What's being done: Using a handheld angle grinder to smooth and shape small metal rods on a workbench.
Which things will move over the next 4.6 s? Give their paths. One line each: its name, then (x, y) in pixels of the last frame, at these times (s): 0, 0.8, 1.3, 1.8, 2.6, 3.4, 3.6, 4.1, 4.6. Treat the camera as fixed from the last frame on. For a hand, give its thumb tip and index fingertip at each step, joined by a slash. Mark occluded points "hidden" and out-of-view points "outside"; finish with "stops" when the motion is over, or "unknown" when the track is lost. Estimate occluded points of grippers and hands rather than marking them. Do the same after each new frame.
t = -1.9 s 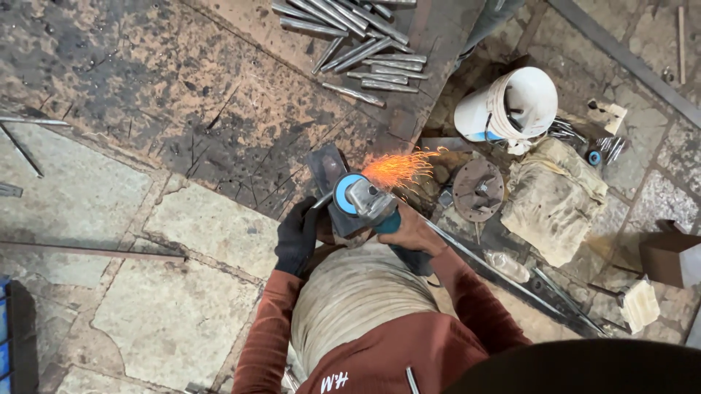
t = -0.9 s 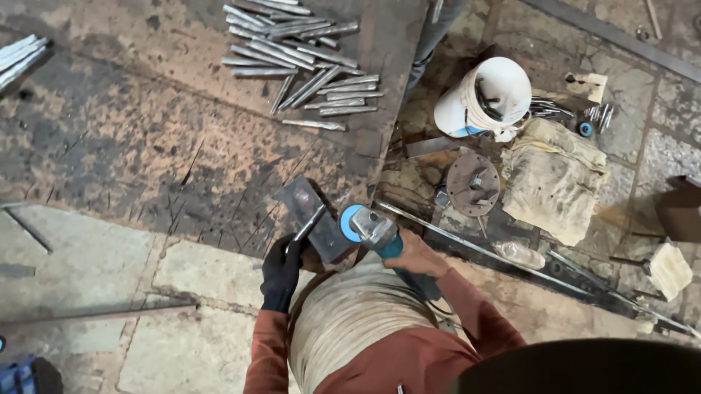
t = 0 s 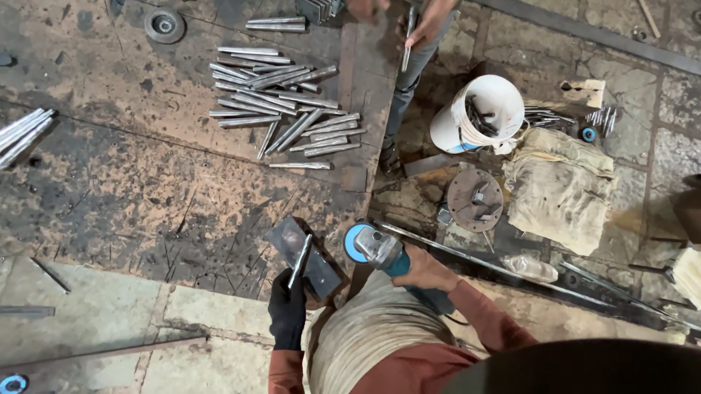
angle grinder with blue disc: (392, 257) (399, 241) (397, 240) (401, 237) (412, 222) (396, 236) (394, 245) (407, 256) (402, 252)
short steel rod: (300, 260) (300, 266) (302, 266) (304, 264) (316, 258) (311, 256) (314, 251) (320, 241) (318, 235)
left hand: (297, 280)/(292, 271) (298, 289)/(292, 279) (302, 289)/(293, 281) (307, 285)/(294, 278) (321, 280)/(310, 271) (310, 275)/(302, 264) (310, 268)/(300, 256) (306, 261)/(306, 254) (306, 257)/(306, 253)
right hand: (396, 282)/(391, 251) (405, 266)/(396, 235) (404, 263)/(392, 218) (408, 262)/(400, 233) (422, 246)/(414, 223) (405, 262)/(402, 234) (402, 272)/(397, 244) (409, 282)/(407, 254) (405, 280)/(402, 253)

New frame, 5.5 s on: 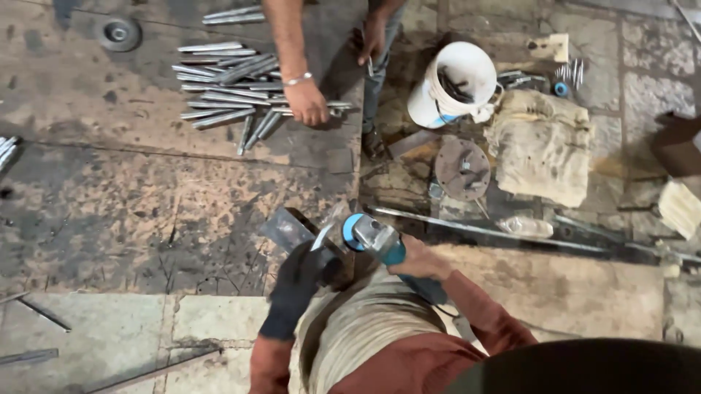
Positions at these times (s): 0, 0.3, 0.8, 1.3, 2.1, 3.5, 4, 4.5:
angle grinder with blue disc: (389, 247) (379, 248) (370, 252) (367, 251) (371, 246) (369, 246) (357, 249) (361, 242)
short steel rod: (326, 228) (285, 263) (293, 253) (292, 254) (296, 254) (294, 256) (297, 261) (270, 223)
left hand: (314, 259)/(313, 246) (278, 287)/(280, 278) (286, 273)/(281, 261) (288, 274)/(280, 262) (291, 270)/(283, 261) (291, 272)/(284, 263) (295, 275)/(287, 266) (259, 254)/(263, 246)
right hand: (390, 270)/(387, 238) (383, 273)/(385, 245) (375, 280)/(372, 247) (371, 280)/(369, 245) (376, 275)/(373, 249) (375, 274)/(372, 242) (365, 274)/(361, 251) (370, 268)/(361, 239)

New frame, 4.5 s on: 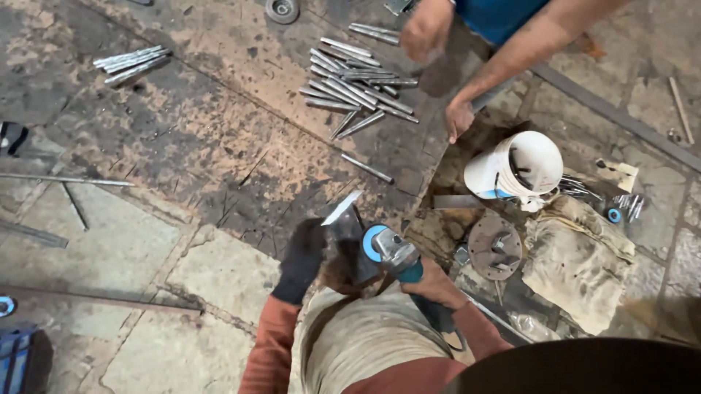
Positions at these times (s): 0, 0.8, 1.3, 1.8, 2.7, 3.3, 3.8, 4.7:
short steel rod: (341, 208) (329, 244) (340, 244) (340, 252) (339, 252) (343, 249) (340, 258) (343, 244)
left hand: (320, 230)/(324, 225) (317, 260)/(319, 259) (330, 258)/(327, 248) (334, 261)/(330, 250) (328, 251)/(335, 263) (334, 262)/(331, 251) (336, 264)/(333, 255) (325, 252)/(335, 261)
right hand: (404, 290)/(404, 261) (409, 293)/(412, 280) (404, 292)/(405, 263) (398, 288)/(399, 260) (396, 285)/(395, 257) (405, 293)/(404, 266) (397, 291)/(399, 257) (402, 287)/(402, 260)

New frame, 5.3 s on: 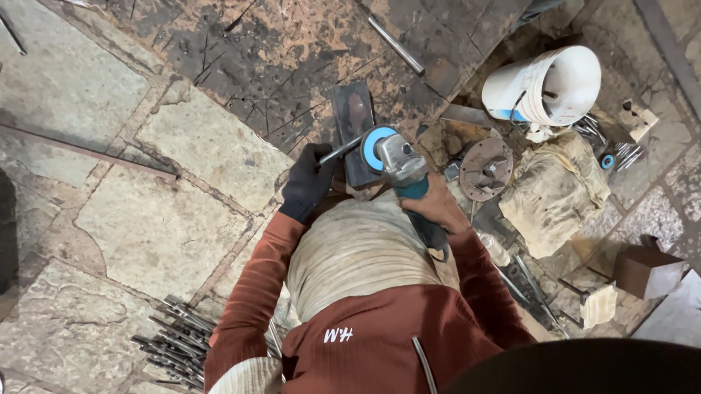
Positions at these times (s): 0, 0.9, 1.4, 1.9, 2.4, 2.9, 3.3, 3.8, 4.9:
angle grinder with blue disc: (409, 176) (409, 172) (435, 185) (438, 188) (441, 188) stops
short steel rod: (342, 150) (323, 163) (314, 204) (334, 196) (343, 198) (340, 201) (316, 207) (337, 201) (258, 231)
left hand: (334, 158)/(327, 150) (318, 147)/(324, 155) (319, 182)/(309, 161) (324, 204)/(306, 195) (311, 219)/(311, 219) (305, 222)/(303, 225) (320, 212)/(298, 198) (316, 223)/(294, 218) (313, 177)/(296, 153)
right hand: (400, 202)/(406, 176) (401, 198)/(408, 174) (424, 209)/(438, 181) (425, 214)/(439, 189) (427, 212)/(449, 192) (427, 214)/(445, 194) (429, 214)/(442, 192) (428, 215)/(446, 191) (429, 214)/(448, 192)

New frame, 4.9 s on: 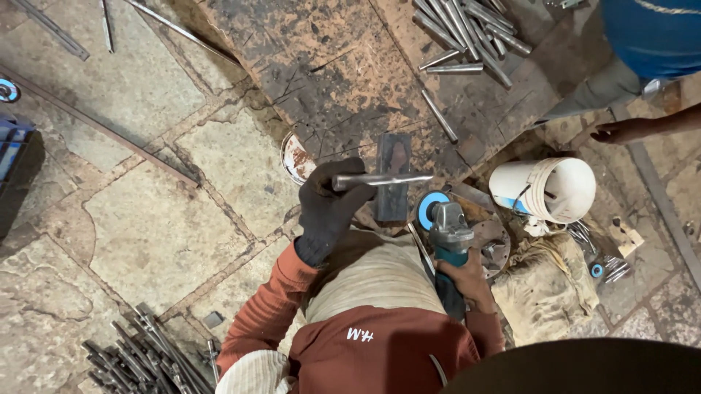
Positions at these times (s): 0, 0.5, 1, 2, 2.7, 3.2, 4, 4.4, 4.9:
angle grinder with blue disc: (451, 244) (455, 247) (453, 245) (448, 244) (445, 243) (477, 225) (496, 196) (447, 202) (435, 206)
short steel rod: (382, 180) (357, 175) (331, 146) outside stops
left hand: (367, 189)/(358, 167) (332, 152)/(354, 146) (328, 127)/(328, 126) (347, 156)/(346, 161) (341, 152)/(346, 149) (387, 220)/(386, 218) (439, 265)/(443, 238) (433, 210)/(430, 223) (426, 214)/(427, 224)
right hand: (438, 262)/(456, 246) (438, 266)/(447, 251) (435, 263)/(455, 249) (423, 263)/(444, 248) (417, 259)/(436, 251) (438, 238)/(445, 227) (441, 211)/(452, 195) (411, 226)/(417, 207) (407, 225)/(422, 196)

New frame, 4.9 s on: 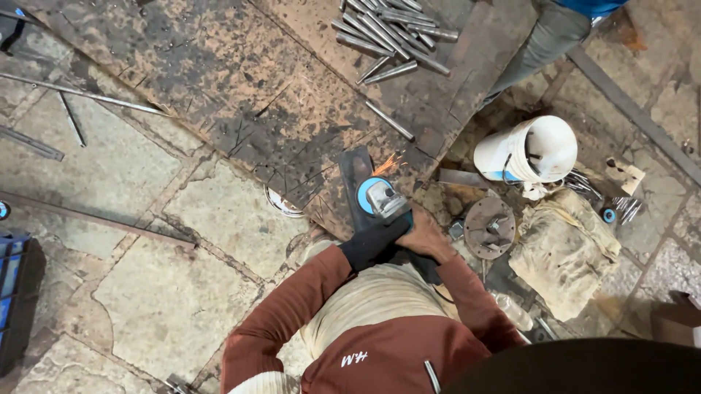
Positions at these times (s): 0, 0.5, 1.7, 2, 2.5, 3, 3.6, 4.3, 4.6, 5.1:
angle grinder with blue disc: (396, 214) (396, 216) (400, 158) (387, 148) (400, 156) (397, 143) stops
short steel rod: outside outside outside outside outside outside outside outside (184, 9) (274, 118)
small bunch of steel rods: outside outside outside outside outside outside outside outside (174, 5) (259, 105)
left hand: (405, 220)/(410, 228) (406, 223)/(414, 233) (371, 229)/(374, 239) (368, 225)/(371, 233) (339, 71)/(336, 74) outside outside outside outside (270, 95)/(272, 86)
right hand: (391, 235)/(397, 203) (393, 237)/(399, 209) (396, 181)/(406, 152) (382, 175)/(394, 141) (390, 189)/(412, 155) (392, 196)/(411, 163) (399, 178)/(420, 148) (401, 178)/(420, 146) (396, 171)/(416, 139) (390, 166)/(412, 134)

